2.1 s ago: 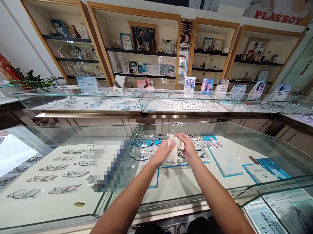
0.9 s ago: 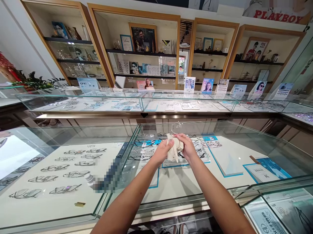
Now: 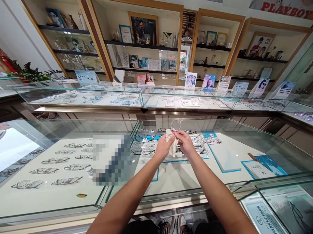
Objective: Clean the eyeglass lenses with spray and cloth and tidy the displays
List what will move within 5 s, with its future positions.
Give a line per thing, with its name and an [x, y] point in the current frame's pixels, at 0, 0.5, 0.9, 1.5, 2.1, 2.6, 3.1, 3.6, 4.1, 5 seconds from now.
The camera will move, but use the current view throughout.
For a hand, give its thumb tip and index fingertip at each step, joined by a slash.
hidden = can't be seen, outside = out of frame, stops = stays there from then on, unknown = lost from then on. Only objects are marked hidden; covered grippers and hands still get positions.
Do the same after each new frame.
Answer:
clear-framed eyeglasses: [174, 129] [174, 129] [176, 128] [182, 124] [181, 125] [175, 134] [170, 129] [169, 101] [169, 98] [168, 101]
cream cleaning cloth: [172, 142] [172, 143] [174, 143] [169, 137] [160, 134] [165, 136] [155, 136] [148, 110] [147, 108] [149, 111]
left hand: [175, 135]/[176, 133] [177, 137]/[177, 133] [175, 135]/[179, 135] [167, 130]/[171, 133] [165, 132]/[167, 137] [174, 140]/[169, 127] [167, 133]/[156, 125] [162, 109]/[151, 100] [162, 106]/[152, 95] [163, 107]/[154, 96]
right hand: [175, 133]/[175, 135] [176, 133]/[176, 134] [178, 132]/[178, 132] [184, 128]/[183, 129] [184, 129]/[184, 131] [179, 136]/[181, 139] [176, 137]/[181, 126] [178, 109]/[183, 99] [178, 105]/[183, 93] [176, 107]/[182, 97]

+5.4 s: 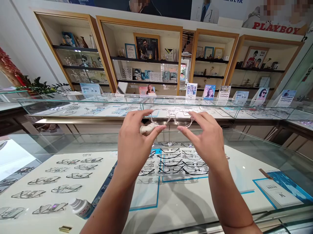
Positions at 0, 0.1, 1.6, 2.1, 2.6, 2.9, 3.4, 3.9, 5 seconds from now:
cream cleaning cloth: [148, 129] [148, 129] [151, 131] [153, 132] [154, 132] [152, 129] [153, 130] [148, 126] [146, 128]
left hand: [163, 124]/[155, 112] [163, 125]/[155, 112] [165, 127]/[156, 115] [167, 127]/[158, 115] [169, 127]/[159, 115] [167, 125]/[157, 114] [167, 126]/[157, 113] [163, 120]/[150, 107] [163, 121]/[150, 106]
right hand: [178, 125]/[185, 113] [178, 126]/[185, 113] [181, 125]/[186, 113] [182, 125]/[186, 114] [183, 124]/[187, 113] [183, 123]/[189, 110] [182, 122]/[190, 110] [193, 115]/[194, 103] [200, 111]/[189, 112]

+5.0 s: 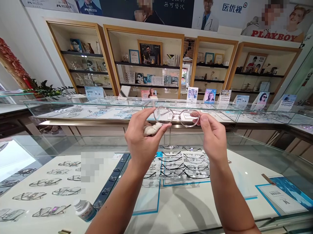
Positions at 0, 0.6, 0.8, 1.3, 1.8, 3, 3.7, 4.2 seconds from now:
clear-framed eyeglasses: [176, 116] [179, 123] [180, 124] [178, 121] [177, 125] [237, 170] [229, 170] [230, 169]
cream cleaning cloth: [152, 130] [158, 130] [161, 132] [164, 133] [162, 135] [143, 201] stops
left hand: [167, 124]/[156, 110] [170, 127]/[165, 113] [173, 129]/[170, 115] [175, 131]/[173, 117] [175, 134]/[172, 120] [155, 197]/[151, 191] [153, 196]/[150, 195] [153, 196]/[150, 196]
right hand: [203, 115]/[192, 115] [192, 122]/[190, 119] [186, 127]/[184, 127] [187, 127]/[184, 130] [185, 128]/[184, 132] [236, 165]/[238, 168] [234, 167]/[232, 169] [235, 168]/[233, 170]

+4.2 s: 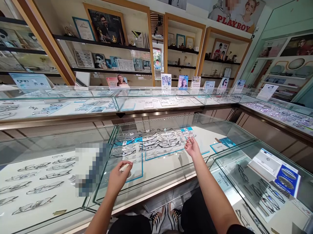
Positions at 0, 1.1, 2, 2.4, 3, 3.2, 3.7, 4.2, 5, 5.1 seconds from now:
clear-framed eyeglasses: [188, 138] [189, 132] [184, 128] [162, 125] [148, 133] [147, 134] [144, 134] [143, 134] stops
cream cleaning cloth: [124, 168] [124, 167] [124, 168] [133, 148] [142, 142] [142, 145] [137, 141] [131, 147] [137, 145] [136, 146]
left hand: [133, 163]/[130, 165] [132, 163]/[130, 166] [131, 164]/[130, 166] [141, 143]/[140, 147] [148, 139]/[149, 139] [148, 138]/[147, 140] [144, 136]/[143, 139] [137, 137]/[134, 140] [141, 135]/[142, 137] [141, 134]/[140, 137]
right hand: [191, 137]/[190, 138] [193, 126]/[192, 127] [187, 120]/[187, 122] [167, 116]/[168, 119] [154, 127]/[158, 131] [153, 128]/[157, 131] [146, 134]/[147, 136] [152, 134]/[154, 136] [147, 134]/[148, 135] [146, 135]/[147, 136]

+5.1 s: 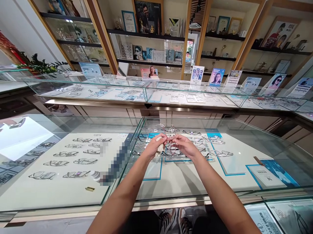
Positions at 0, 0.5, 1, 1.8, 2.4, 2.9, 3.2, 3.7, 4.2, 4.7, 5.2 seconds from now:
clear-framed eyeglasses: [170, 135] [183, 130] [189, 124] [189, 126] [189, 124] [176, 132] [173, 134] [169, 139] [167, 139] [174, 133] [169, 138]
cream cleaning cloth: [160, 148] [157, 146] [160, 152] [155, 173] stops
small white spray bottle: [97, 176] [97, 176] [97, 176] [97, 176] [147, 138] [151, 137] [155, 138] [162, 143] [162, 142] [168, 144] [159, 144]
left hand: [168, 137]/[166, 139] [163, 133]/[160, 136] [166, 158]/[165, 150] [106, 180]/[81, 180] [147, 135]/[152, 140] [146, 127]/[153, 144] [153, 131]/[158, 144] [164, 136]/[161, 148] [163, 135]/[161, 148] [174, 143]/[162, 149] [163, 135]/[159, 148]
right hand: [174, 140]/[174, 141] [183, 132]/[182, 132] [192, 128]/[192, 127] [192, 130]/[191, 129] [191, 129]/[190, 128] [176, 136]/[177, 138] [174, 138]/[173, 140] [169, 142]/[170, 145] [169, 143]/[170, 145] [176, 136]/[175, 139] [170, 142]/[171, 144]

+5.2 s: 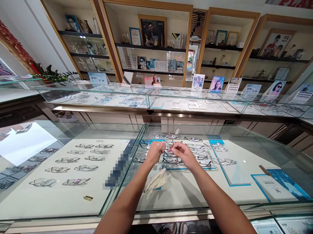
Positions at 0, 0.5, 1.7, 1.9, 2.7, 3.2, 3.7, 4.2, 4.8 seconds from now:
clear-framed eyeglasses: [171, 144] [174, 141] [176, 139] [177, 139] [178, 138] [177, 138] stops
cream cleaning cloth: [156, 181] [156, 181] [156, 181] [161, 179] [164, 140] [164, 143] [163, 145] [165, 143] [165, 146]
small white spray bottle: [161, 150] [125, 137] [114, 145] stops
left hand: [165, 141]/[161, 154] [129, 134]/[129, 137] [158, 163]/[156, 159] [161, 177]/[159, 175] [160, 137]/[165, 136] [163, 139]/[163, 135] [162, 137]/[163, 135] [162, 147]/[165, 132] [162, 138]/[165, 137]
right hand: [172, 149]/[173, 151] [177, 144]/[177, 147] [180, 142]/[180, 144] [180, 143]/[179, 145] [182, 141]/[181, 143] [180, 142]/[180, 145] stops

